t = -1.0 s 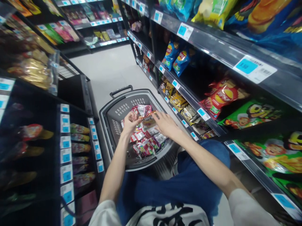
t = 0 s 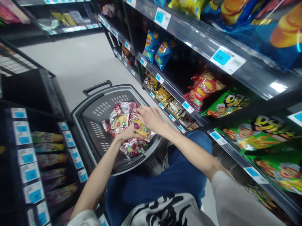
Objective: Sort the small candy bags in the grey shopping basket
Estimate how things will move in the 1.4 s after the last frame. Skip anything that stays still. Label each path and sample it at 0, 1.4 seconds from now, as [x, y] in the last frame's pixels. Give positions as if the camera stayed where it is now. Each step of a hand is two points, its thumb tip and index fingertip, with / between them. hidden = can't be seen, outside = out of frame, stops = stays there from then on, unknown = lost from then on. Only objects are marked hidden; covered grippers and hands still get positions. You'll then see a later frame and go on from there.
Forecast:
yellow-orange candy bag: [141, 127] [136, 120]
left hand: [144, 140]/[144, 129] [144, 126]/[139, 128]

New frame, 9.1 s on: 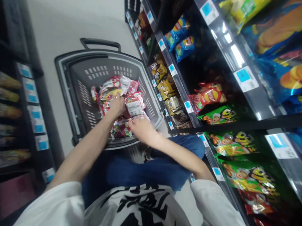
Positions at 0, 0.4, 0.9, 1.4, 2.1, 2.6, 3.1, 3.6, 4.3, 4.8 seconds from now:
yellow-orange candy bag: [112, 95] [112, 93] [113, 95] [114, 92] [115, 93] [153, 89] [155, 88] [156, 93] [157, 97] [156, 97]
left hand: [126, 103]/[124, 100] [123, 98]/[117, 99] [123, 104]/[120, 102] [114, 96]/[114, 97] [117, 98]/[115, 98] [142, 99]/[144, 99] [139, 99]/[141, 96] [148, 108]/[147, 110] [151, 112]/[150, 115] [148, 108]/[150, 109]
right hand: [135, 124]/[133, 121] [131, 141]/[127, 140] [130, 142]/[129, 140] [131, 140]/[129, 139] [133, 133]/[130, 129] [155, 86]/[141, 85] [166, 80]/[148, 78] [160, 84]/[150, 82] [163, 85]/[153, 86] [166, 87]/[157, 86]

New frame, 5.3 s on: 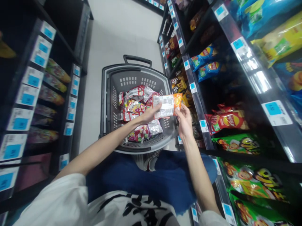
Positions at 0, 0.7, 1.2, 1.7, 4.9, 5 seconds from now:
yellow-orange candy bag: [167, 105] [174, 114] [175, 107] [171, 109] hidden hidden
left hand: [163, 103]/[172, 104] [170, 126]/[169, 133] [164, 117]/[170, 99] [162, 108]/[160, 112] [149, 120]/[153, 117] [149, 120]/[153, 116]
right hand: [176, 109]/[182, 104] [184, 107]/[186, 106] [184, 109]/[190, 104] [183, 108]/[181, 115] [214, 173]/[213, 176] [209, 161]/[209, 155]

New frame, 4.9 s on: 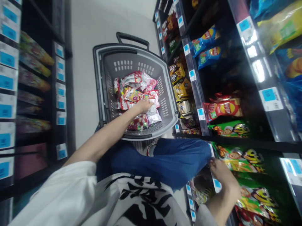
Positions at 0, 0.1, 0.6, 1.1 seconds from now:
red and white candy bag: [151, 99] [151, 99] [152, 99] [167, 93]
left hand: [147, 108]/[151, 106] [147, 109]/[151, 105] [148, 100]/[151, 100] [159, 97]/[159, 96]
right hand: [209, 154]/[207, 157] [206, 144]/[206, 139] [164, 117]/[164, 115] [173, 89]/[174, 87]

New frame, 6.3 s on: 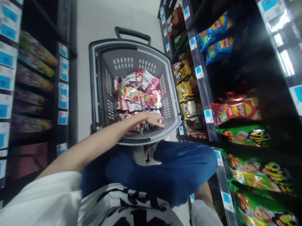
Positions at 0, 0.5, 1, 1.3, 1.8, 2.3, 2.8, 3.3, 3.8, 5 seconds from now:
red and white candy bag: [151, 100] [150, 100] [151, 100] [149, 97] [149, 96] [151, 96] [151, 96] [158, 94] [175, 92] [174, 90]
left hand: [163, 127]/[163, 124] [150, 115]/[155, 109] [149, 116]/[156, 105] [150, 113]/[153, 99] [153, 111]/[153, 103] [146, 101]/[146, 90] [150, 99]/[146, 97] [155, 85]/[156, 86] [169, 106]/[169, 101] [169, 105]/[167, 99]

